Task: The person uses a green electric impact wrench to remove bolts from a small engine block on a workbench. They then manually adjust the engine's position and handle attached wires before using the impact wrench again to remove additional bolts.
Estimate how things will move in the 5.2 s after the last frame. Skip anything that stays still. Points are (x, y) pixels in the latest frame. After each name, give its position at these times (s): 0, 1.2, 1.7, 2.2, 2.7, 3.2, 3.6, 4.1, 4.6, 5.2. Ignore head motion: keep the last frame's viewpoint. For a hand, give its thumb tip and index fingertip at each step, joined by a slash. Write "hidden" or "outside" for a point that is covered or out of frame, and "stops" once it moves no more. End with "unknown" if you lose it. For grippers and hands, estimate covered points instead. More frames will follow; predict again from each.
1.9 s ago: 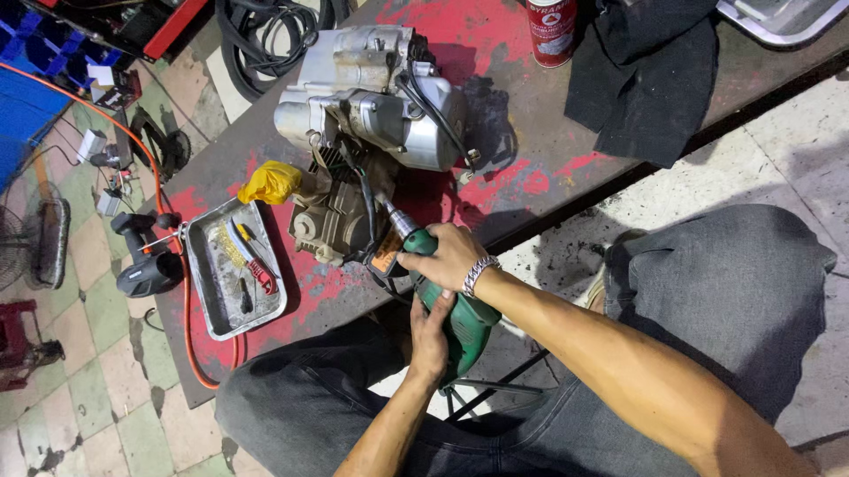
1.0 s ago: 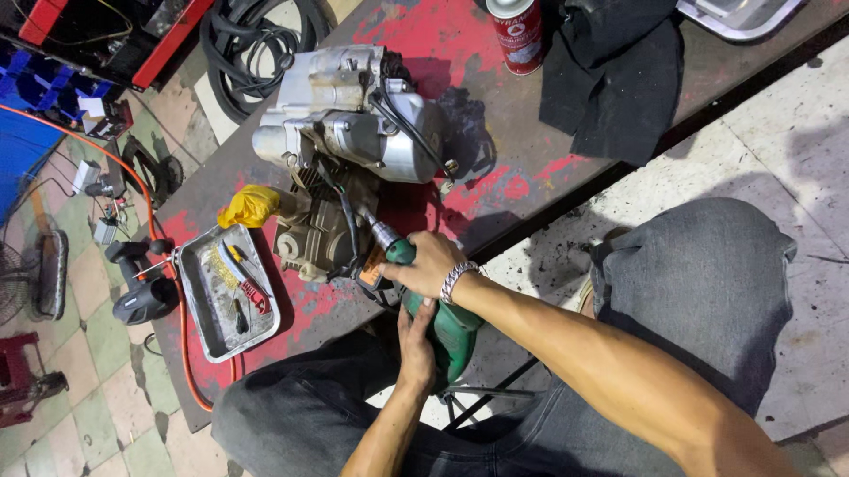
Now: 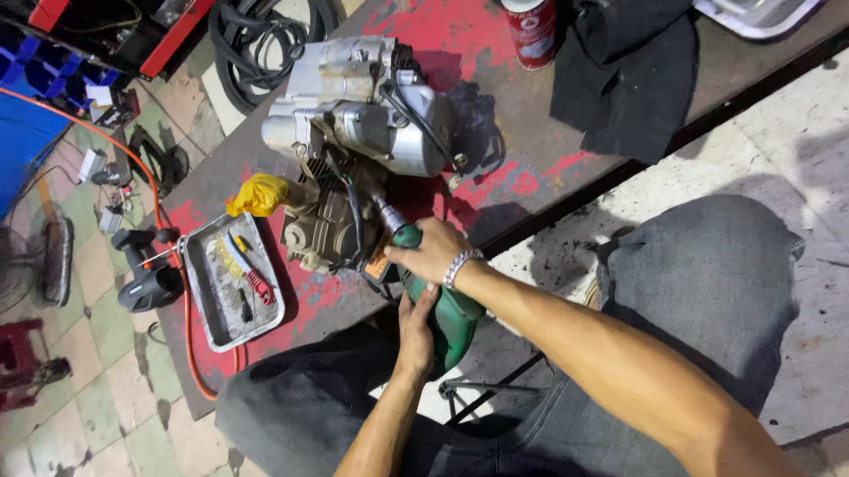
green electric drill: (435, 294) (430, 286) (426, 282) (424, 271) (426, 266) (421, 270) (414, 262) (417, 258) (418, 253) (413, 252)
left hand: (428, 287)/(435, 272) (432, 286)/(424, 267) (433, 277)/(420, 264) (442, 280)/(423, 262) (438, 271)/(417, 251) (433, 276)/(409, 256) (431, 271)/(407, 255) (433, 261)/(408, 244) (434, 263)/(405, 249) (432, 264)/(405, 251)
right hand: (388, 257)/(416, 250) (388, 253)/(410, 250) (391, 238)/(409, 237) (391, 241)/(406, 236) (386, 232)/(399, 228) (387, 230)/(399, 231) (382, 228)/(394, 229) (386, 216)/(393, 215) stops

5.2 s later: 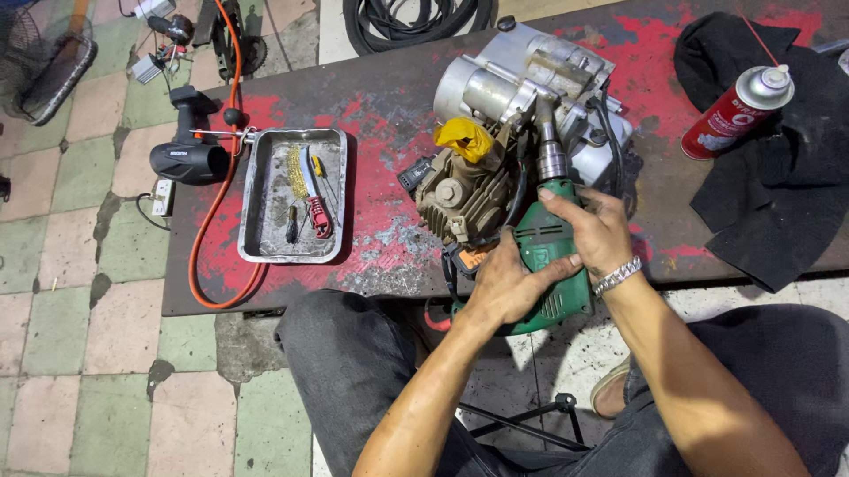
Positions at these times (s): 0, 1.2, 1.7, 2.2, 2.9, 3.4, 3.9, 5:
green electric drill: (545, 245) (554, 257) (565, 259) (562, 255) (557, 252) (541, 263) (544, 269) (553, 279)
left hand: (577, 267)/(521, 240) (584, 279)/(529, 251) (593, 282)/(534, 251) (591, 280)/(539, 253) (585, 273)/(541, 242) (568, 282)/(531, 255) (569, 284)/(530, 263) (580, 287)/(540, 269)
right hand: (548, 196)/(548, 198) (550, 213)/(551, 213) (559, 215)/(558, 216) (558, 214)/(558, 215) (561, 201)/(559, 204) (542, 216)/(541, 224) (542, 225)/(543, 236) (549, 232)/(551, 241)

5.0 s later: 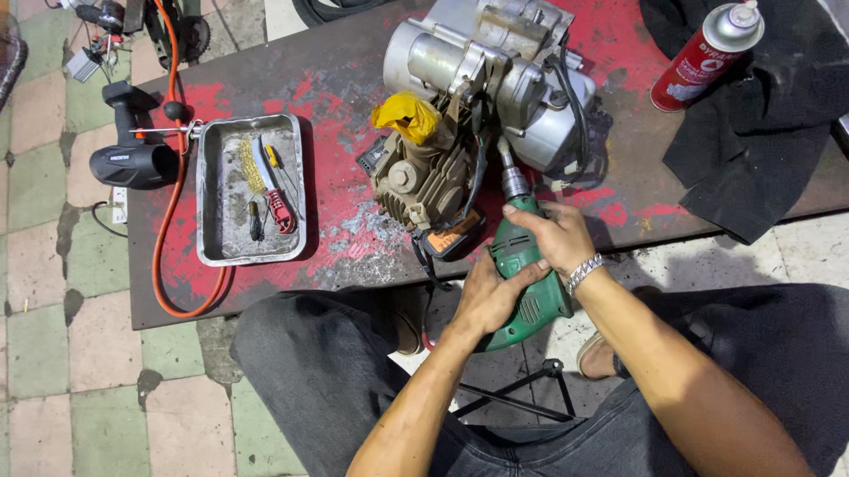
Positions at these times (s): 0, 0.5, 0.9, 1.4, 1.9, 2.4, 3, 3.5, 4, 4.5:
left hand: (546, 268)/(507, 249) (544, 264)/(516, 249) (545, 265)/(509, 247) (540, 263)/(514, 250) (533, 255)/(500, 246) (533, 252)/(507, 243) (530, 257)/(499, 248) (539, 258)/(503, 242) (541, 252)/(507, 237) (538, 250)/(515, 234)
right hand: (512, 210)/(516, 219) (503, 211)/(508, 218) (505, 209)/(510, 219) (502, 212)/(509, 227) (501, 206)/(506, 219) (499, 203)/(506, 219) (504, 205)/(506, 217) (512, 204)/(515, 216) (508, 198)/(514, 209) (493, 205)/(507, 214)

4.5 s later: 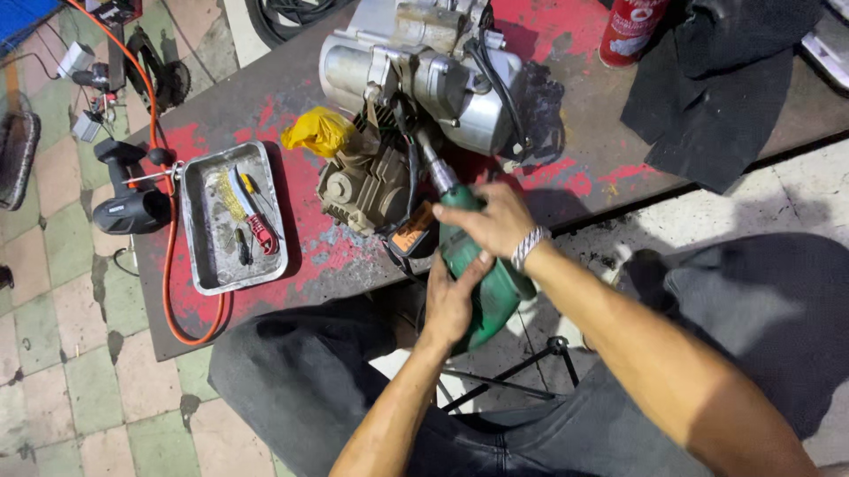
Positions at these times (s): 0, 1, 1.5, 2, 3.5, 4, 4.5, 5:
green electric drill: (471, 260) (474, 299) (464, 318) (456, 345) (431, 352) (399, 319) (391, 315) (381, 320)
left hand: (485, 255)/(470, 238) (482, 295)/(466, 270) (476, 313)/(461, 287) (468, 341)/(455, 314) (448, 349)/(436, 321) (417, 330)/(406, 304) (402, 326)/(395, 295) (389, 317)/(383, 305)
right hand: (439, 216)/(461, 219) (430, 253)/(455, 252) (426, 266)/(446, 263) (414, 297)/(436, 295) (395, 311)/(418, 300) (387, 275)/(406, 272) (379, 261)/(397, 263) (378, 277)/(390, 264)

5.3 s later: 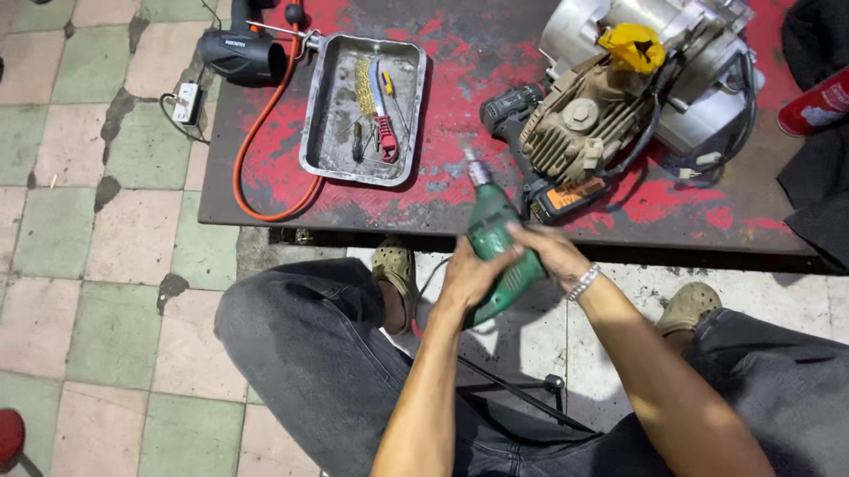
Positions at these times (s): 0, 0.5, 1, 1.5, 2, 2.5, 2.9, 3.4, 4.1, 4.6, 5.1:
green electric drill: (499, 245) (490, 235) (466, 203) (482, 171) stops
air blow gun with orange hose: (308, 41) (308, 41) (308, 41) (308, 41) (308, 41) (301, 23) outside (733, 275) (767, 241) (829, 135) (646, 162)
left hand: (522, 253)/(487, 233) (480, 303)/(463, 257) (442, 240)/(438, 198) (334, 129)/(324, 129) (347, 139)/(338, 140) (273, 46)/(284, 58) (326, 147)/(331, 161) (566, 338)/(557, 330) (607, 333)/(597, 328) (645, 264)/(633, 263) (625, 320)/(607, 302)
right hand: (516, 227)/(512, 224) (490, 217)/(495, 217) (469, 191)/(482, 188) (466, 208)/(485, 182) (438, 208)/(446, 191) (427, 216)/(436, 198) (485, 158)/(470, 98) (783, 226)/(738, 210) (788, 182)/(742, 175) (848, 74)/(791, 98) (630, 130)/(628, 146)

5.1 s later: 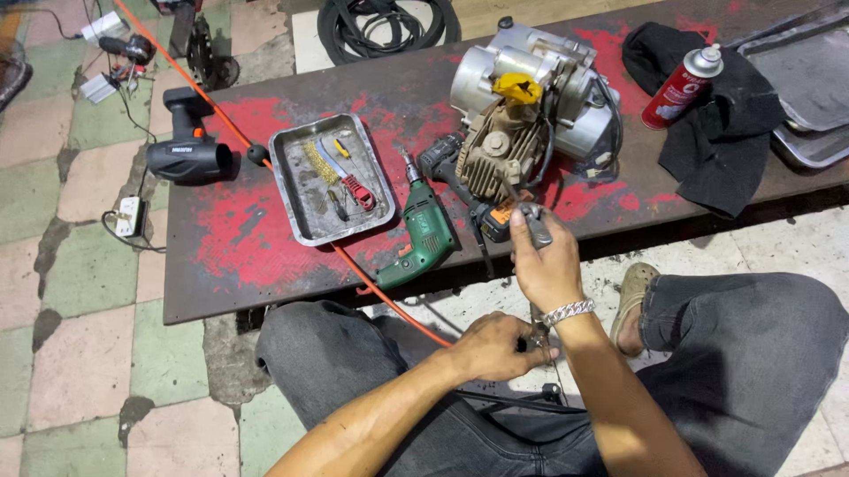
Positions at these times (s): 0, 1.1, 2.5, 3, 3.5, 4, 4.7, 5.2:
green electric drill: (427, 232) (427, 232) (427, 232) (408, 253) (379, 240) (381, 233) stops
small engine block: (533, 106) (533, 106) (533, 106) (533, 106) (533, 106) (518, 151) (534, 151) (543, 144)
air blow gun with orange hose: (533, 232) (545, 249) (344, 266) (256, 221) (235, 222) stops
black cordless drill with orange battery label: (458, 183) (458, 183) (458, 183) (458, 183) (458, 183) (441, 202) (443, 197) (452, 227)
left hand: (554, 357)/(539, 346) (506, 346)/(496, 343) (293, 307)/(292, 297) (249, 276)/(238, 279) (318, 230)/(303, 210) (450, 201)/(410, 182) (447, 209)/(408, 184) (439, 200)/(405, 180)
right hand: (516, 212)/(519, 222) (533, 224)/(523, 234) (355, 267)/(357, 259) (404, 279)/(432, 249) (400, 254)/(419, 232) (506, 203)/(515, 204) (504, 215)/(509, 217) (577, 192)/(570, 203)

